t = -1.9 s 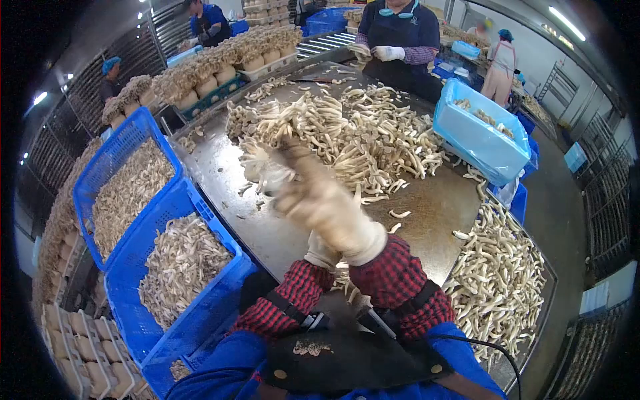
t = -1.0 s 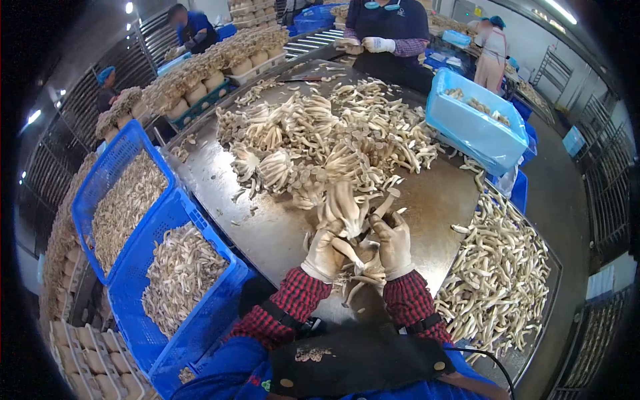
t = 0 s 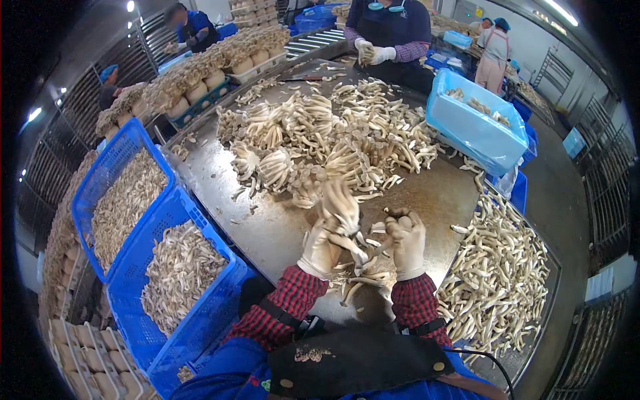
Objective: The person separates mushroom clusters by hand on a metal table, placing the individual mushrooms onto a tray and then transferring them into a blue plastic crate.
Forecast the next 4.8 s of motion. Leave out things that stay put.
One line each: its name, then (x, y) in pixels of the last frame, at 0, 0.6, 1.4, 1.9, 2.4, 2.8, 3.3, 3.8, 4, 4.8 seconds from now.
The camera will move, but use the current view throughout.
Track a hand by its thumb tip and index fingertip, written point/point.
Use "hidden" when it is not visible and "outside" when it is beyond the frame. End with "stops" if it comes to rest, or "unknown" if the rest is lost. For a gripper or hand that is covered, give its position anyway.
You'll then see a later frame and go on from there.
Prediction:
small mushroom cluster: (340, 208) (364, 225) (358, 224) (362, 227) (367, 229) (369, 234) (380, 234) (377, 240) (358, 220) (361, 229)
left hand: (339, 225)/(342, 207) (355, 238)/(359, 220) (342, 234)/(355, 211) (344, 235)/(362, 216) (359, 238)/(366, 223) (364, 243)/(369, 234) (373, 247)/(375, 228) (372, 249)/(378, 228) (359, 234)/(361, 214) (362, 240)/(363, 220)
right hand: (384, 226)/(387, 209) (380, 224)/(378, 213) (377, 225)/(371, 217) (374, 226)/(372, 220) (377, 230)/(375, 218) (389, 221)/(381, 215) (395, 216)/(393, 216) (404, 215)/(395, 216) (407, 217)/(401, 221) (384, 225)/(384, 217)

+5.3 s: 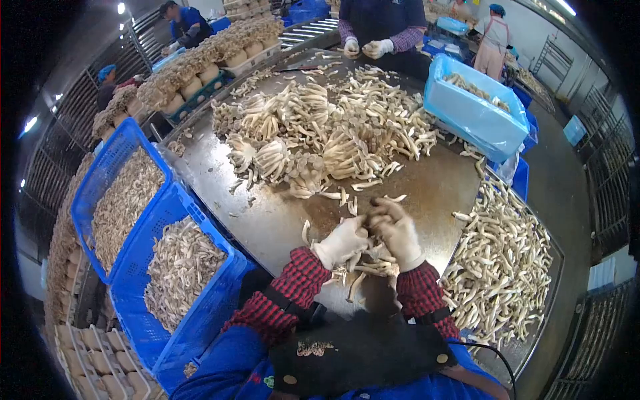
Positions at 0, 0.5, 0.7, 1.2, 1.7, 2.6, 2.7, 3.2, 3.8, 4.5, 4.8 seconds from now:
large long-stemmed mushroom cluster: (342, 155) (342, 155) (342, 155) (342, 155) (361, 165) (370, 203) (371, 199) (367, 205) (365, 220) (367, 211) (374, 219)
pile of loose separated mushrooms: (364, 268) (364, 268) (376, 236) (391, 215) (391, 215) hidden hidden hidden hidden hidden hidden
left hand: (369, 245)/(376, 222) (325, 290)/(317, 247) (360, 261)/(360, 233) (326, 159)/(311, 142) (356, 167)/(349, 153) (351, 216)/(361, 208) (344, 208)/(356, 199) (331, 213)/(350, 219) (349, 226)/(353, 213) (357, 232)/(350, 208) (361, 233)/(356, 212)
right hand: (374, 222)/(375, 201) (358, 313)/(351, 298) (350, 297)/(342, 280) (358, 245)/(357, 235) (367, 194)/(382, 192) (399, 207)/(395, 189) (413, 191)/(414, 181) (343, 244)/(343, 222) (410, 342)/(411, 330) (380, 228)/(381, 223) (415, 338)/(422, 329)

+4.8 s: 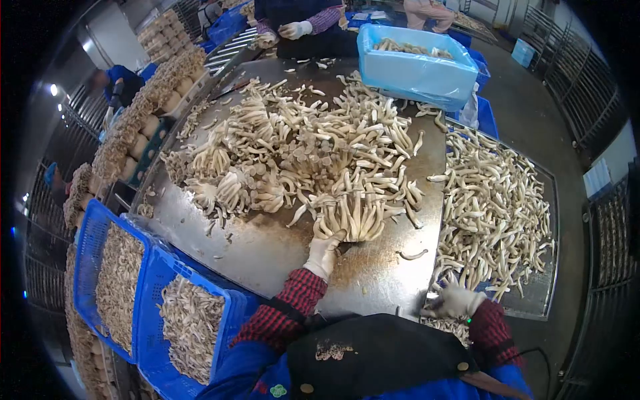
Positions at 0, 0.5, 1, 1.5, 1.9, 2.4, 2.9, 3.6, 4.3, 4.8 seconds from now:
large long-stemmed mushroom cluster: (350, 213) (326, 196) (326, 197) (331, 205) (333, 198) (338, 196) (349, 211) (307, 208) (330, 206) (350, 209)
medium brown-capped mushroom clump: hidden (368, 249) (372, 266) stops
left hand: (341, 233)/(330, 214) (334, 233)/(318, 203) (337, 226)/(332, 203) (343, 237)/(324, 206) (347, 233)/(334, 207) (348, 233)/(336, 196) (353, 241)/(341, 206) (332, 235)/(336, 208) (345, 231)/(328, 201) (348, 243)/(338, 204)
right hand: (431, 314)/(436, 302) (370, 229)/(374, 201) (370, 227)/(369, 217) (364, 228)/(372, 207) (373, 223)/(377, 208) (386, 218)/(393, 204) (369, 221)/(372, 215) (384, 214)/(386, 204) (366, 222)/(366, 210) (351, 229)/(367, 206)

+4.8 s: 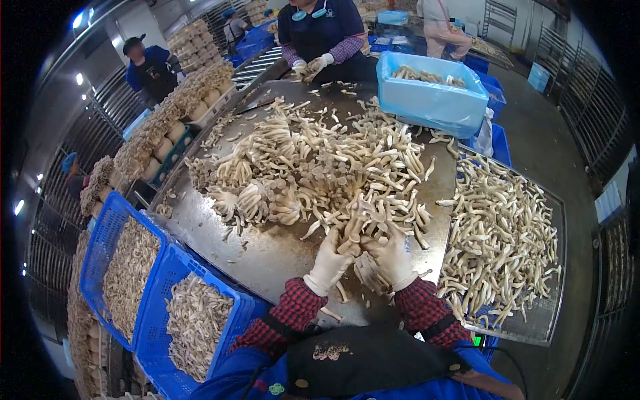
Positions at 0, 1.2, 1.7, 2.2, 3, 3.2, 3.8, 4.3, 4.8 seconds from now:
medium brown-capped mushroom clump: (371, 272) (371, 272) (371, 272) (380, 271) (342, 221) (338, 218) (341, 217) (335, 214) (347, 217)
left hand: (356, 256)/(350, 220) (359, 247)/(352, 219) (345, 234)/(349, 228) (365, 280)/(381, 251) (356, 248)/(349, 219) (358, 241)/(348, 216) (346, 238)/(350, 224) (349, 237)/(348, 217) (355, 242)/(351, 217)
right hand: (359, 242)/(376, 223) (367, 243)/(368, 232) (376, 233)/(375, 221) (402, 269)/(395, 257) (358, 246)/(370, 223) (362, 250)/(365, 232) (363, 256)/(368, 241) (369, 244)/(376, 233) (373, 247)/(377, 226)

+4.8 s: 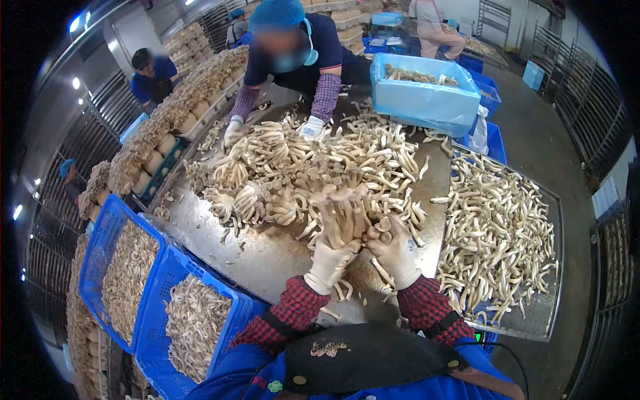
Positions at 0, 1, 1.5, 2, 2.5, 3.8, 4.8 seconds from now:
medium brown-capped mushroom clump: (340, 212) (335, 218) (333, 216) (340, 217) (348, 226) (332, 220) (355, 238)
left hand: (350, 239)/(345, 215) (342, 235)/(346, 216) (347, 240)/(350, 221) (355, 245)/(347, 222) (350, 248)/(354, 220) (348, 244)/(350, 227) (361, 255)/(365, 255)
right hand: (367, 243)/(371, 223) (378, 234)/(379, 222) (386, 239)/(382, 228) (381, 237)/(380, 226) (374, 238)/(371, 227) (394, 226)/(388, 227) (370, 250)/(372, 233)

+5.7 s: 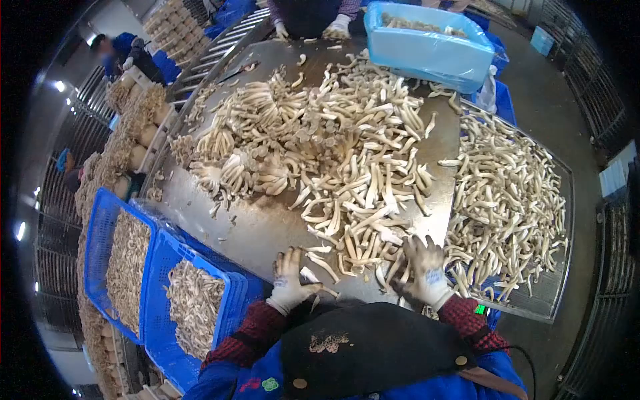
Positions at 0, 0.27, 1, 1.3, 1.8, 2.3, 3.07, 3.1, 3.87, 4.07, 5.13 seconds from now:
heap of loose mushroom stems: (362, 245) (355, 238) (365, 235) (363, 230) (395, 168) (415, 153) stops
small brown-capped mushroom bunch: hidden hidden hidden hidden hidden (311, 148) (328, 165) (329, 167) (340, 203) (350, 202) hidden
left hand: (318, 285)/(297, 251) (330, 251)/(317, 231) (330, 219)/(325, 211) (336, 217)/(327, 208) (331, 177)/(325, 153) (299, 156)/(294, 151) (333, 195)/(322, 171) (334, 197)/(323, 172) (338, 220)/(332, 196) (340, 219)/(338, 199) (346, 209)/(351, 197)
right hand: (402, 276)/(405, 243) (379, 274)/(374, 249) (349, 306)/(332, 300) (315, 308)/(303, 302) (356, 188)/(352, 182) (329, 166)/(330, 151) (339, 159)/(347, 161) (340, 161)/(346, 165) (350, 216)/(347, 199) (353, 216)/(357, 200) (357, 205)/(359, 190)

